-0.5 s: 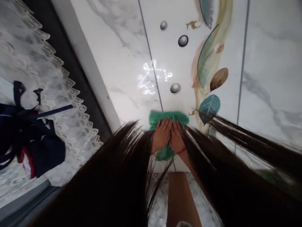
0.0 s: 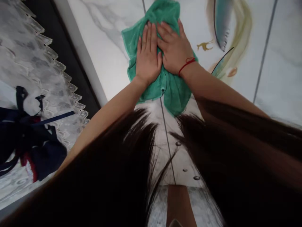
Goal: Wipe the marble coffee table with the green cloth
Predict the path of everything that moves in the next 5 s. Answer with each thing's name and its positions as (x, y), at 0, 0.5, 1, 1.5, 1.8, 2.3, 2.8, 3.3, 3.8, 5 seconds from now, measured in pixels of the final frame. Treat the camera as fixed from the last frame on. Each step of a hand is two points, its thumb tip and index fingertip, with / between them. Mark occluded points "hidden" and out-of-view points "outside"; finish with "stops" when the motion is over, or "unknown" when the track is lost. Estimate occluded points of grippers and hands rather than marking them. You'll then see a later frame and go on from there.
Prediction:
green cloth: (161, 58) (164, 96) (184, 158) (193, 145) (203, 78) (199, 47) (206, 98) (215, 166) (223, 148) (243, 85)
left hand: (155, 55)/(150, 28) (165, 98)/(160, 79) (184, 163)/(183, 150) (193, 143)/(194, 130) (201, 77)/(198, 55) (208, 49)/(204, 18) (210, 106)/(205, 87) (220, 175)/(212, 159) (229, 143)/(222, 128) (245, 86)/(241, 65)
right hand: (159, 51)/(158, 56) (168, 99)/(160, 87) (188, 166)/(178, 156) (196, 142)/(188, 130) (205, 72)/(197, 55) (211, 33)/(198, 12) (210, 102)/(201, 87) (221, 175)/(205, 162) (227, 143)/(214, 130) (251, 84)/(240, 65)

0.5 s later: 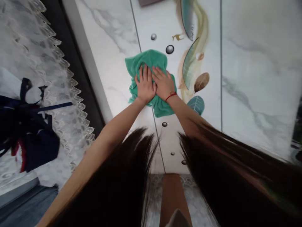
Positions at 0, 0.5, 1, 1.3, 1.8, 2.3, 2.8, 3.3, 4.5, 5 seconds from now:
green cloth: (152, 82) (173, 144) (180, 130) (184, 66) (178, 40) (187, 82) (203, 151) (207, 131) (216, 70) (225, 152)
left hand: (153, 84)/(149, 67) (173, 149)/(173, 138) (180, 127)/(181, 116) (181, 63)/(178, 46) (184, 40)/(179, 18) (190, 89)/(186, 73) (207, 159)/(200, 146) (210, 122)/(205, 112) (217, 71)/(211, 54) (227, 155)/(226, 147)
right hand: (155, 83)/(149, 74) (177, 151)/(168, 143) (183, 126)/(176, 117) (185, 60)/(177, 47) (184, 27)/(174, 14) (191, 85)/(183, 73) (208, 159)/(194, 149) (210, 125)/(199, 116) (221, 68)/(211, 54) unknown

